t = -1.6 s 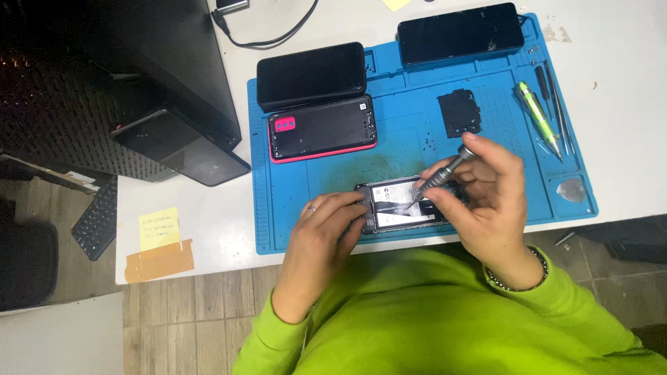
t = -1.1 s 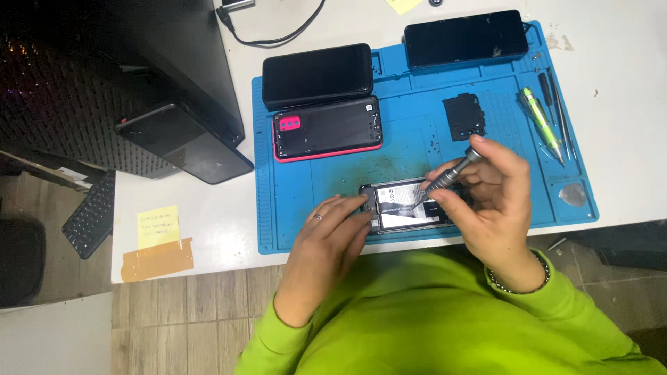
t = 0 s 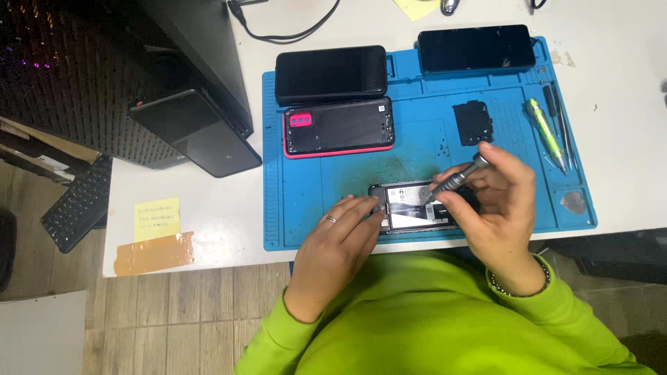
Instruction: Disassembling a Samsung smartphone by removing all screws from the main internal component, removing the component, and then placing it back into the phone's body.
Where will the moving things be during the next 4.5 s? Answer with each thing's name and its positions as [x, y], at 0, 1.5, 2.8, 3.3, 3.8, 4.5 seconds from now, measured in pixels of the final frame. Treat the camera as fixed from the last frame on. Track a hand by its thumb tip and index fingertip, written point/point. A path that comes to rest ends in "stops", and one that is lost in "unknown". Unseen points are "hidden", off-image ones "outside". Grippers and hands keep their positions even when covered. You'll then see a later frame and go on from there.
silver precision screwdriver: [455, 180] [403, 178] [393, 188] [388, 191] [388, 193] [437, 172]
left hand: [380, 227]/[381, 216] [376, 229]/[374, 220] [370, 225]/[372, 221] [361, 216]/[364, 210] [361, 215]/[364, 208] [348, 214]/[352, 203]
right hand: [441, 197]/[483, 149] [389, 200]/[411, 147] [383, 203]/[388, 165] [384, 205]/[386, 165] [388, 209]/[392, 166] [423, 177]/[472, 142]

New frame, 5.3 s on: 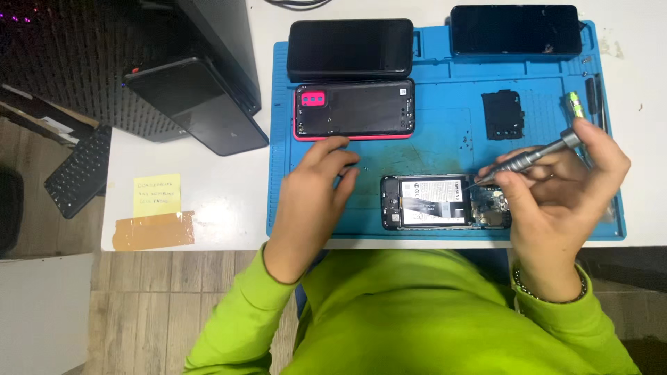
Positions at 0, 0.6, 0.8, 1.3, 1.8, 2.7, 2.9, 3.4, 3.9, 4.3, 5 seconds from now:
left hand: [353, 171]/[354, 160] [357, 170]/[361, 166] [373, 185]/[376, 183] [389, 192]/[392, 191] [394, 189]/[397, 189] [396, 194]/[404, 181] [390, 195]/[392, 177] [380, 188]/[386, 189] [369, 189]/[375, 185] [363, 162]/[363, 170] [357, 170]/[362, 164]
right hand: [499, 167]/[577, 127] [505, 174]/[582, 132] [505, 175]/[582, 132] [503, 176]/[579, 132] [505, 177]/[580, 131] [502, 178]/[578, 132] [503, 178]/[578, 132] [505, 180]/[578, 133] stops

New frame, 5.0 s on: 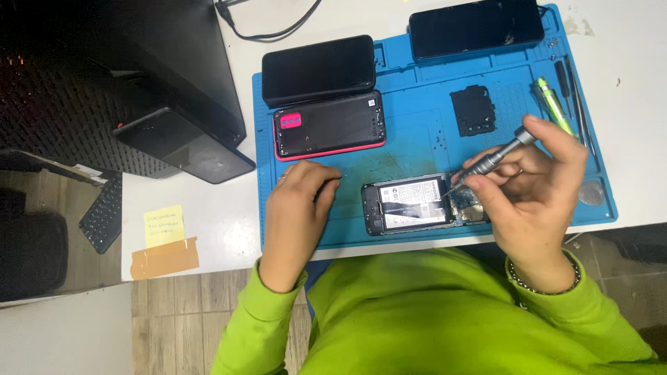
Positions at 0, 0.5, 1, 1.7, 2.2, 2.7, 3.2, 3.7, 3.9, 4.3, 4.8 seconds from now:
left hand: [334, 182]/[338, 176] [340, 177]/[342, 172] [353, 188]/[357, 187] [377, 197]/[373, 202] [375, 201]/[376, 199] [368, 198]/[368, 189] [370, 198]/[370, 192] [364, 187]/[362, 187] [360, 189]/[363, 189] [364, 198]/[363, 198] [371, 198]/[372, 205]

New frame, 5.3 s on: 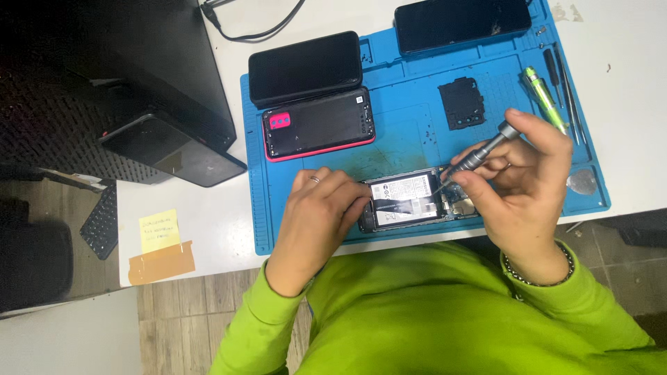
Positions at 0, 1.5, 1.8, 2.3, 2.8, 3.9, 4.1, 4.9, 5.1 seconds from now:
silver precision screwdriver: [473, 159] [473, 160] [472, 160] [472, 160] [471, 159] [373, 163] [372, 164] [350, 178] [363, 174]
left hand: [369, 198]/[366, 197] [361, 202]/[367, 201] [361, 204]/[367, 201] [366, 205]/[366, 200] [366, 207]/[368, 200] [357, 231]/[353, 220] stops
right hand: [455, 173]/[511, 120] [458, 171]/[510, 118] [458, 172]/[509, 119] [457, 173]/[508, 118] [455, 173]/[510, 117] [368, 179]/[380, 125] [368, 181]/[379, 126] [360, 189]/[349, 149] [363, 193]/[369, 148]

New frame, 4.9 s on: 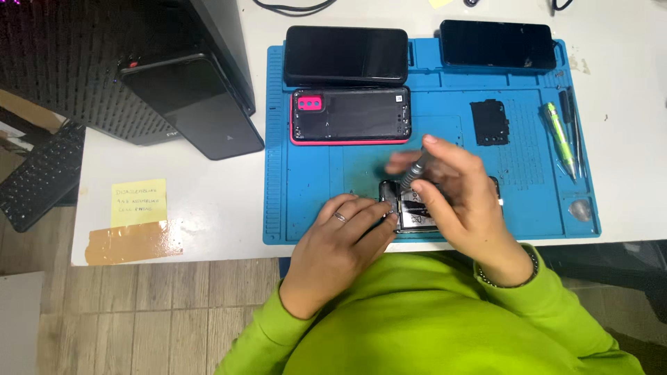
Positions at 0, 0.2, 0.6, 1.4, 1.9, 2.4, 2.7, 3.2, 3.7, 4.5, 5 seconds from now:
silver precision screwdriver: [414, 173] [418, 171] [421, 173] [417, 179] [417, 181] [419, 175] [466, 169] [499, 183] stops
left hand: [394, 231]/[393, 218] [393, 232]/[394, 218] [391, 232]/[394, 219] [390, 233]/[395, 224] [391, 234]/[397, 224] [393, 237]/[397, 226] [363, 204]/[363, 184] [367, 179]/[367, 176] [388, 193]/[395, 194] [397, 201]/[399, 198] [396, 204]/[399, 197]
right hand: [417, 185]/[425, 142] [409, 191]/[436, 146] [411, 191]/[439, 144] [412, 194]/[438, 147] [410, 193]/[431, 147] [410, 191]/[438, 146] [449, 183]/[507, 135] [481, 197]/[542, 151] [479, 200]/[537, 151] [475, 199]/[535, 152] [474, 199]/[534, 152]

